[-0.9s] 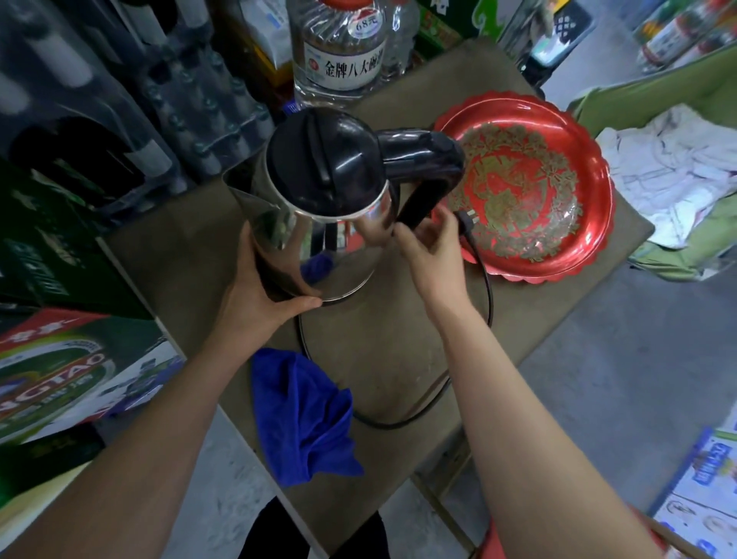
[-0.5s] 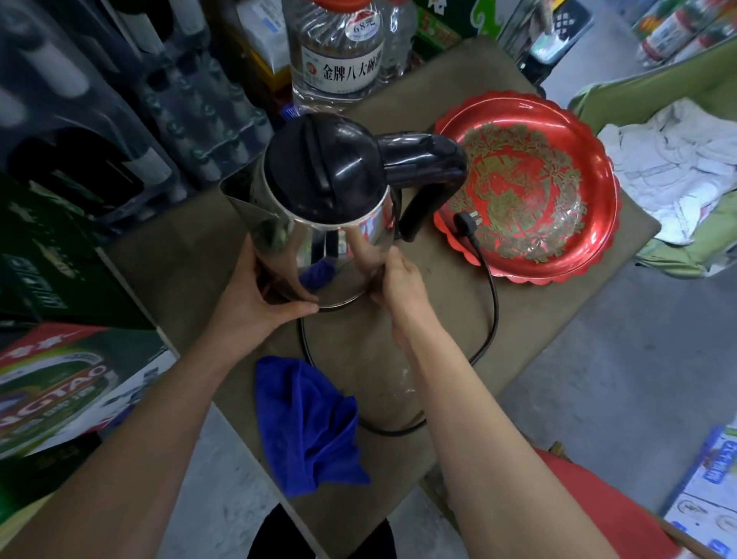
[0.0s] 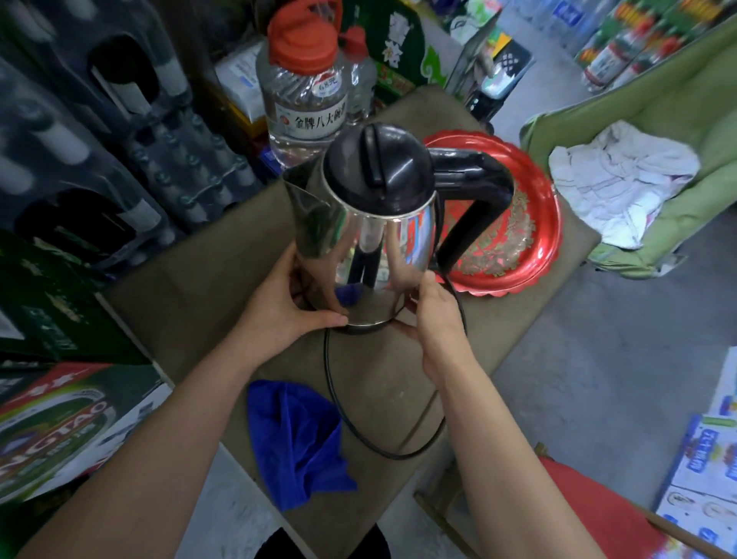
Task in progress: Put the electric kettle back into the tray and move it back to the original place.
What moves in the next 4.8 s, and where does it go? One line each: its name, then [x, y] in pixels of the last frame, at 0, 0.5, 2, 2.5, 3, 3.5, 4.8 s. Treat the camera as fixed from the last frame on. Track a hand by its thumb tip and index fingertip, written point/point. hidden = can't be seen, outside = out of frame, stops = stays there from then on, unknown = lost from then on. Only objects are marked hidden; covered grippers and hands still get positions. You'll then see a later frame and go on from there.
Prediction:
steel electric kettle with black handle and cord: [371, 225] [526, 151] [501, 161] [501, 161] [501, 161] [490, 161] outside
round red tray with gold pattern: [481, 216] [481, 216] [481, 216] [481, 216] [481, 216] [481, 228] outside
left hand: [351, 323]/[318, 248] [481, 244]/[461, 171] [428, 291]/[427, 259] [461, 300]/[439, 264] [420, 239]/[399, 210] [403, 232]/[381, 211] outside
right hand: [426, 270]/[400, 273] [575, 205]/[535, 214] [494, 345]/[495, 340] [650, 320]/[624, 311] [555, 199]/[545, 194] [543, 215]/[548, 206] outside

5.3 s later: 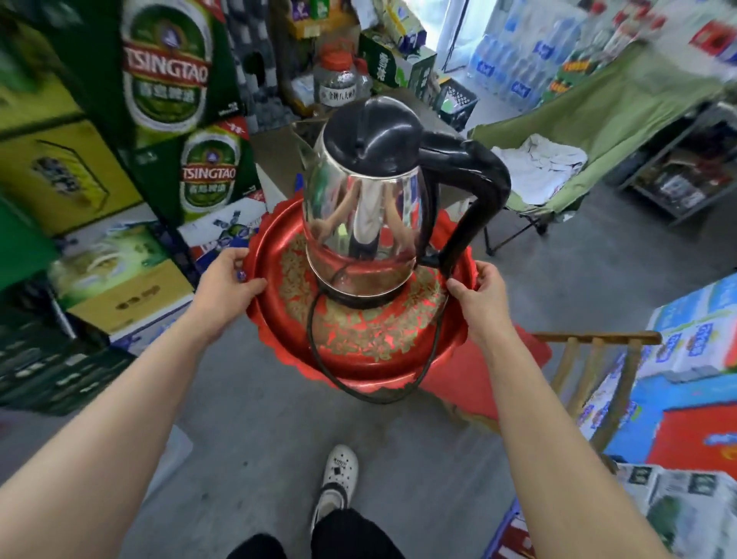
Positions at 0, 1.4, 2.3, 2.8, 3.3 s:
right hand: [447, 283]/[460, 267] outside unknown

